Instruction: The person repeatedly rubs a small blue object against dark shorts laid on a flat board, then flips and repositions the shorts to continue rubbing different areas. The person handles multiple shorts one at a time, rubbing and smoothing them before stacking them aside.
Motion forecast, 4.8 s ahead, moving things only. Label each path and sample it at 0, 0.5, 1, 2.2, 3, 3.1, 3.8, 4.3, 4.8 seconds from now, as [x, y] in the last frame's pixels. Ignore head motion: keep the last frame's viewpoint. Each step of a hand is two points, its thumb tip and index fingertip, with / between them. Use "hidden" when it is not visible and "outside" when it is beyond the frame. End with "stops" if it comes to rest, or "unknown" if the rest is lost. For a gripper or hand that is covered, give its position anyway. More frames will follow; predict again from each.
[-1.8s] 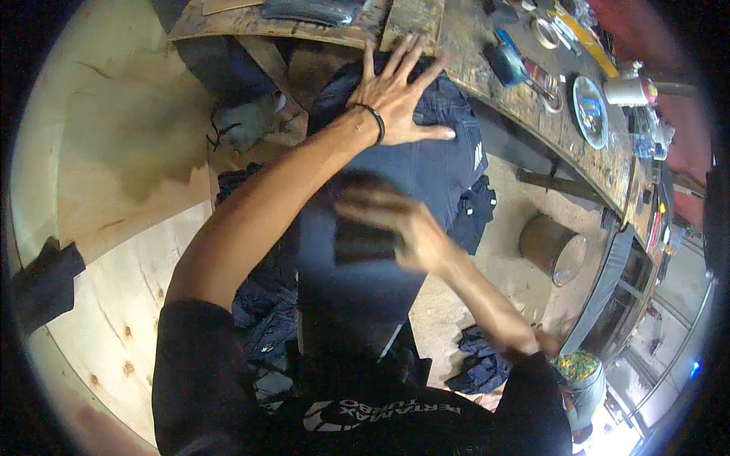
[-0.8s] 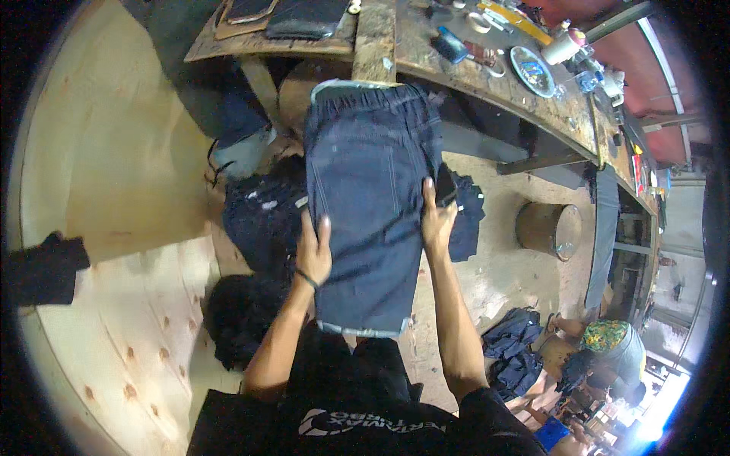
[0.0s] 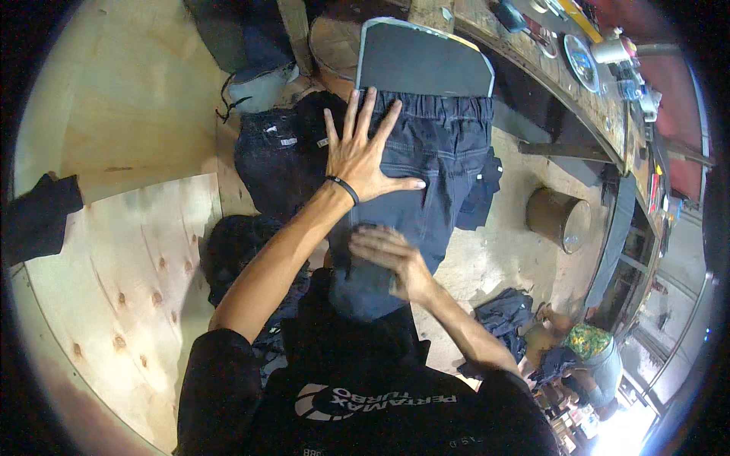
dark denim Dior shorts: [413, 199] [401, 226] [357, 214] [400, 107] [394, 120] [393, 120] [407, 108] [412, 107] [412, 114]
small dark blue rubbing block: [372, 274] [452, 166] [391, 237] [378, 181] [400, 220] [414, 186] [416, 160] [434, 161] [465, 87]
left hand: [416, 191]/[397, 103] [375, 177]/[335, 144] [327, 189]/[326, 156] [476, 108]/[459, 73] [472, 105]/[448, 69] [471, 104]/[447, 69] [459, 101]/[466, 36] [456, 98]/[465, 35] [412, 42]/[385, 4]
right hand: [386, 267]/[354, 234] [446, 193]/[465, 153] [380, 255]/[406, 213] [387, 179]/[370, 126] [398, 230]/[383, 181] [398, 231]/[384, 183] [422, 186]/[407, 134] [413, 228]/[400, 187] [454, 106]/[479, 69]

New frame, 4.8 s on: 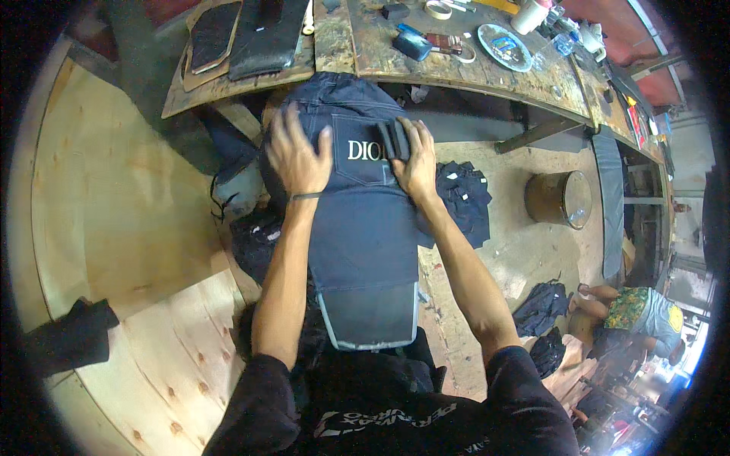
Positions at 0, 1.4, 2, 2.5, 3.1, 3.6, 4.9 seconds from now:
dark denim Dior shorts: [354, 188] [358, 199] [356, 196] [357, 178] stops
small dark blue rubbing block: [394, 140] [377, 117] [376, 114] [353, 264] [366, 296] [369, 224] [358, 236]
left hand: [328, 126]/[292, 102] [364, 168]/[328, 160] [345, 149]/[312, 110] [371, 132]/[311, 88] [369, 129]/[318, 110] [366, 125]/[312, 107] [370, 120]/[319, 101]
right hand: [393, 161]/[399, 118] [384, 137]/[388, 97] [385, 133]/[386, 92] [367, 261]/[325, 243] [382, 287]/[344, 271] [371, 246]/[345, 223] [364, 294]/[339, 271]

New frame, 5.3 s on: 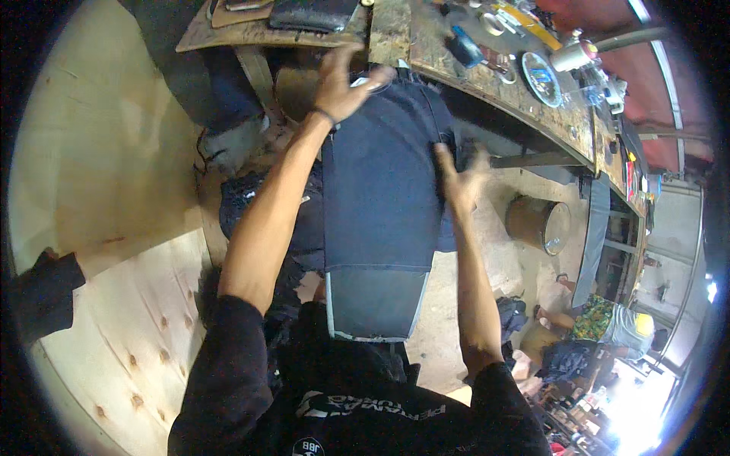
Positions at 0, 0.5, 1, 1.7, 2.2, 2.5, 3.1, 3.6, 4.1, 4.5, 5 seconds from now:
dark denim Dior shorts: [382, 177] [370, 301] [445, 344] hidden hidden hidden hidden hidden hidden hidden hidden
dark denim Dior shorts: [240, 203] [240, 203] [240, 203] [240, 203] [263, 212] [260, 212] [363, 357] [357, 325] [364, 299] [369, 254] [363, 233]
small dark blue rubbing block: [462, 157] [449, 286] [471, 354] [431, 326] [426, 331] [423, 338] [399, 352] [417, 296] [428, 302] [444, 210] [426, 256]
left hand: [398, 84]/[362, 43] [329, 299]/[317, 270] [404, 359]/[425, 336] [279, 219]/[269, 201] [286, 233]/[279, 218] [273, 227]/[262, 207] [358, 372]/[355, 369] [326, 258]/[311, 261] [334, 210]/[322, 211] [406, 233]/[396, 184] [418, 247]/[402, 212]
right hand: [436, 155]/[472, 143] [431, 276]/[449, 256] [468, 350]/[467, 338] [426, 318]/[438, 305] [419, 336]/[420, 314] [418, 344]/[419, 321] [394, 362]/[386, 345] [410, 297]/[417, 279] [409, 296]/[423, 285] [432, 203]/[439, 201] [399, 264]/[424, 246]

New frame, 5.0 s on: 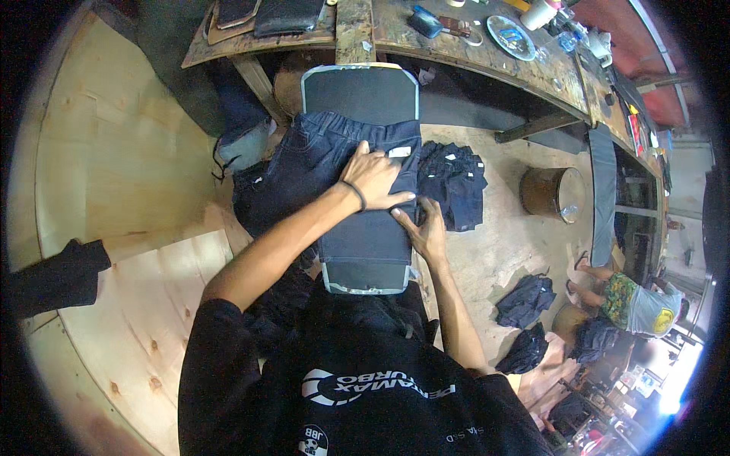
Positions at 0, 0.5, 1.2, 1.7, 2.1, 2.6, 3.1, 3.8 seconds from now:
dark denim Dior shorts: [348, 188] [377, 201] [335, 178] [341, 175] [348, 181] [345, 233] [341, 182] [356, 142]
small dark blue rubbing block: [419, 213] [410, 214] [354, 237] [365, 284] [379, 265] [390, 191] [399, 122] [400, 264]
left hand: [404, 201]/[387, 172] [377, 194]/[366, 181] [382, 184]/[382, 116] [383, 186]/[380, 119] [378, 186]/[377, 120] [317, 269]/[306, 252] [380, 164]/[306, 127] [387, 145]/[347, 84]
right hand: [392, 221]/[417, 205] [390, 208]/[408, 198] [368, 249]/[333, 219] [370, 276]/[342, 254] [379, 282]/[362, 245] [331, 255]/[305, 224] [406, 143]/[404, 107] [394, 273]/[374, 246]

